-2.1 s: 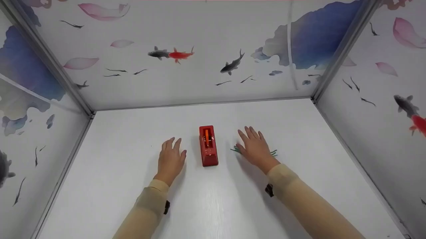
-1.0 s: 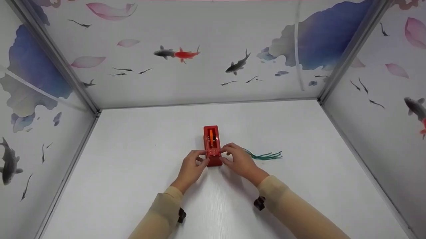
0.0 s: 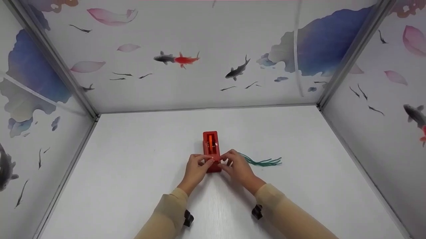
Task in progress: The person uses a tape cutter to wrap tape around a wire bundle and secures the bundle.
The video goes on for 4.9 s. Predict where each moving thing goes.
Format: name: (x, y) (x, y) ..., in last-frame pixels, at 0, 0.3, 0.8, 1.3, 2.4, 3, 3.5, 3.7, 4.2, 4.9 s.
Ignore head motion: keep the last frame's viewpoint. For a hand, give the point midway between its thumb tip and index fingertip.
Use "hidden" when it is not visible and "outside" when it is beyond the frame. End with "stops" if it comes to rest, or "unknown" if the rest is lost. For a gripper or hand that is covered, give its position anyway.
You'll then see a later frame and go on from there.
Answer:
clear tape strip: hidden hidden (213, 153) (213, 156) (214, 166) (214, 169) (215, 173) stops
left hand: (217, 159) (217, 158) (217, 155) (217, 159) (218, 173) (220, 178) (221, 183) stops
right hand: (221, 163) (222, 163) (221, 163) (221, 163) (221, 164) (221, 163) (221, 164) (223, 163) (246, 159) (261, 164)

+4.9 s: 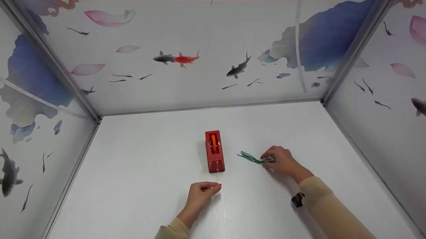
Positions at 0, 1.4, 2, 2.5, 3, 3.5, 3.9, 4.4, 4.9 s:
green wire bundle: (260, 161) (260, 163) (260, 163) (258, 166) (255, 172) (244, 177) (233, 179) (222, 181) (219, 182)
right hand: (265, 162) (266, 164) (265, 166) (263, 168) (261, 174) (252, 177) (239, 180) (229, 182) (225, 182)

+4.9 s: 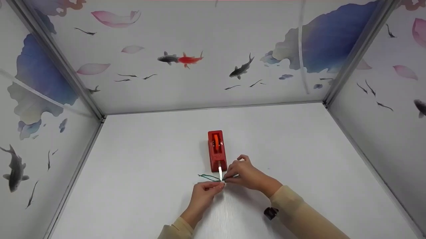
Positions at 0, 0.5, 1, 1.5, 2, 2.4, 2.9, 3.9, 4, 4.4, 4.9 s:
left hand: (227, 184) (227, 184) (226, 185) (207, 167) (220, 176) stops

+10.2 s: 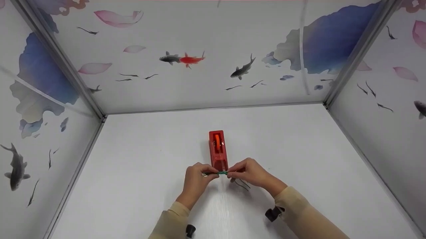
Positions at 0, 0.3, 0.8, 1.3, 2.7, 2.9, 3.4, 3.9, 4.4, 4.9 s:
clear tape strip: (222, 169) (223, 169) (223, 170) (223, 172) (224, 172) (224, 173) (225, 173) (224, 173) (225, 175) (226, 176)

